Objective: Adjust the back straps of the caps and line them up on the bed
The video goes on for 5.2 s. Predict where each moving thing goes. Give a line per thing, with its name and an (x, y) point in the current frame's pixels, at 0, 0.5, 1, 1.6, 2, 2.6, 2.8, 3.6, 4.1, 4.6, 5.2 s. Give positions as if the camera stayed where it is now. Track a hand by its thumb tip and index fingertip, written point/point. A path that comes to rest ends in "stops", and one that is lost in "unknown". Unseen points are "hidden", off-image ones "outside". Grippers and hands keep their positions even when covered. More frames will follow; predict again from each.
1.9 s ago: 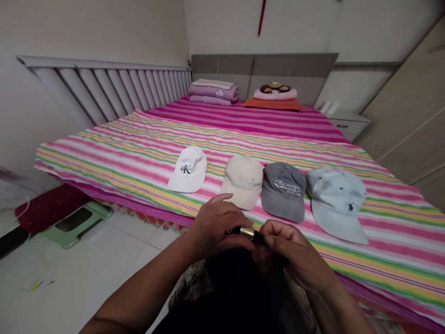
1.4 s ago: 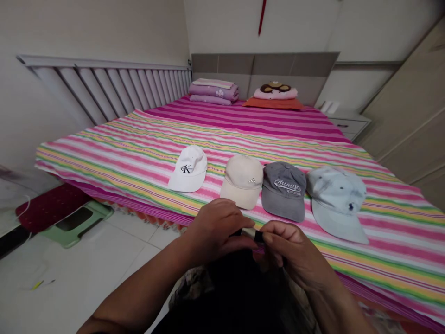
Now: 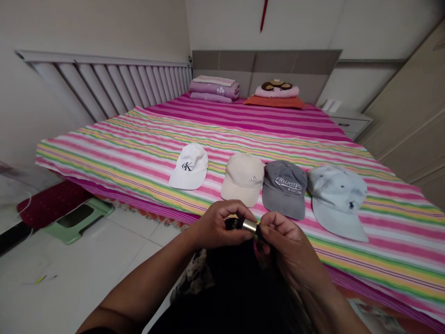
navy baseball cap: (240, 274) (240, 276) (238, 273) (236, 265) (235, 270) (235, 270) (235, 270) (229, 240) (213, 229) (200, 231) (200, 226)
left hand: (251, 236)/(252, 222) (254, 240)/(258, 227) (252, 234)/(247, 220) (234, 213)/(227, 220) (244, 232)/(245, 227) (242, 230)/(238, 234) (241, 231)/(239, 234) (210, 191)/(214, 198) (186, 211)/(195, 202) (180, 201)/(188, 195) (175, 197)/(182, 194)
right hand: (260, 224)/(261, 229) (257, 228)/(262, 233) (250, 238)/(252, 220) (253, 236)/(252, 230) (249, 237)/(245, 222) (255, 234)/(259, 243) (255, 234)/(259, 242) (262, 215)/(256, 214) (241, 198)/(231, 202) (229, 242)/(220, 239) (228, 250)/(220, 240)

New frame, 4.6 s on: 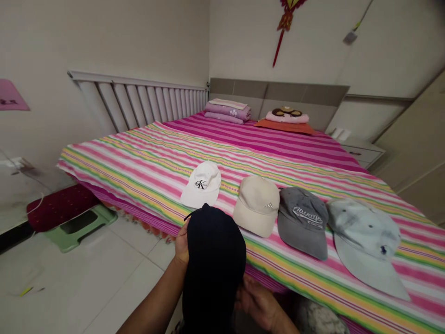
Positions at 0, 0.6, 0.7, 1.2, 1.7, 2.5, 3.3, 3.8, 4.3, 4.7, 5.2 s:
navy baseball cap: (214, 262) (216, 256) (223, 254) (240, 240) (223, 175) (229, 189) stops
white CK cap: (203, 184) (203, 184) (203, 184) (194, 175) (122, 167) (196, 198) (279, 286) (298, 295) (301, 321) outside outside
left hand: (192, 221)/(202, 217) (188, 216)/(197, 215) (189, 211)/(196, 211) (182, 196)/(180, 196) (156, 209)/(154, 207) (190, 238)/(190, 229) (234, 256)/(243, 247) (258, 245)/(280, 241) (271, 246)/(277, 242) (293, 269)/(289, 261) (297, 269)/(290, 266)
right hand: (244, 279)/(233, 273) (245, 291)/(235, 275) (253, 288)/(240, 270) (263, 267)/(255, 255) (229, 187)/(227, 187) (245, 217)/(235, 220) (330, 278)/(315, 256) (348, 283)/(331, 283) (380, 320)/(345, 301) outside (380, 312)/(358, 323)

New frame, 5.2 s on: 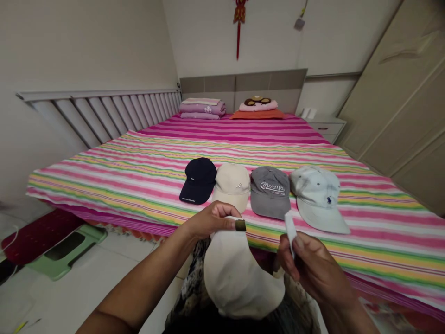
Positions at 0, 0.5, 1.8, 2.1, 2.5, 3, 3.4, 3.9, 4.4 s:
left hand: (240, 224)/(241, 225) (247, 233)/(247, 226) (228, 218)/(231, 212) (229, 220)/(232, 214) (232, 225)/(234, 217) (232, 227)/(234, 218) (233, 230)/(235, 220) (239, 240)/(241, 230) (228, 225)/(241, 229)
right hand: (290, 235)/(280, 248) (248, 231)/(255, 241) (250, 227)/(256, 245) (250, 227)/(255, 244) (247, 225)/(246, 239) (245, 228)/(246, 237) (245, 227)/(245, 235) (246, 231)/(248, 238) (245, 238)/(254, 233)

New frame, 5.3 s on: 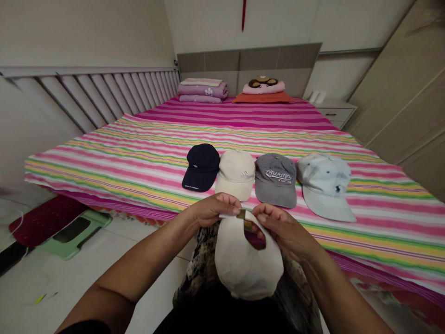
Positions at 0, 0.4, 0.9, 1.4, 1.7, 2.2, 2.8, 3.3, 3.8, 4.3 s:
white CK cap: (248, 258) (265, 261) (241, 227) (241, 232) (242, 234) (225, 224) (168, 165) stops
left hand: (242, 212)/(239, 212) (226, 192)/(237, 199) unknown
right hand: (257, 216)/(255, 217) (304, 202)/(297, 217) (288, 184)/(262, 193) (276, 198)/(254, 202) (267, 197)/(245, 196) (260, 202)/(244, 204) (271, 219)/(257, 215) unknown

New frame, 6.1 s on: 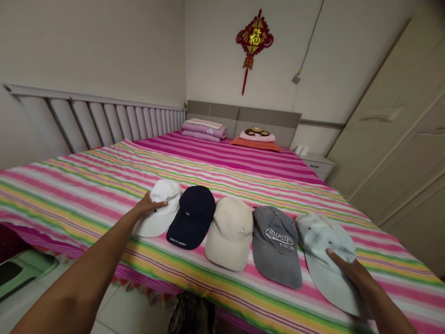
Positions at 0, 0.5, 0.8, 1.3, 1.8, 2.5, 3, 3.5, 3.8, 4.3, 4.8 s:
navy baseball cap: (193, 215) (193, 215) (193, 215) (193, 215) (184, 230) (180, 235) (177, 236) (183, 235) (214, 242) (233, 224) (233, 224)
white CK cap: hidden (172, 206) (181, 192) (210, 210) (210, 210) (205, 210) (201, 212) (206, 205) (234, 206) (242, 223) (259, 304)
beige baseball cap: (230, 232) (230, 232) (230, 232) (230, 232) (230, 232) (230, 232) (230, 232) (228, 259) (239, 271) stops
gray cap with white lettering: (277, 244) (277, 244) (277, 244) (277, 244) (271, 275) (231, 244) (227, 245) (240, 249) (256, 264) stops
light blue baseball cap: (330, 256) (314, 248) (298, 243) (273, 235) (270, 235) (243, 218) (239, 218) (250, 224) (260, 218) stops
right hand: (327, 247)/(330, 243) (312, 238)/(314, 241) unknown

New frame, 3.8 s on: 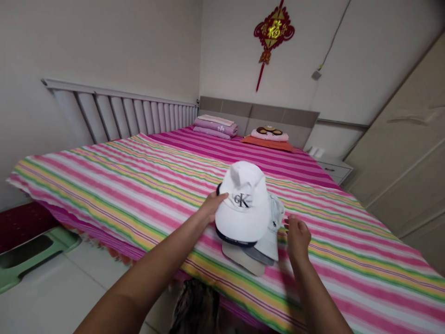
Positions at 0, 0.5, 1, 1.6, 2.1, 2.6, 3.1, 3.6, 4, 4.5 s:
navy baseball cap: (224, 234) (242, 219) (242, 219) (242, 219) (242, 219) (242, 219) (235, 220) (233, 227) (240, 282) outside
white CK cap: (243, 202) (250, 220) (265, 295) outside (201, 259) (169, 216) (169, 208) (160, 210) stops
left hand: (230, 194)/(229, 194) (239, 211)/(233, 205) (239, 249)/(242, 234) (272, 284)/(261, 277) (192, 190)/(191, 195) (178, 181)/(167, 177) (177, 201)/(175, 182) (221, 216)/(222, 210) (209, 223)/(224, 223) (247, 273)/(256, 262)
right hand: (289, 214)/(280, 217) (270, 210)/(274, 204) (320, 302)/(279, 247) (275, 275)/(277, 281) (265, 231)/(261, 226) (264, 225)/(269, 227) (250, 220)/(259, 223) (242, 227)/(243, 221) (270, 256)/(268, 239) (277, 283)/(273, 291)

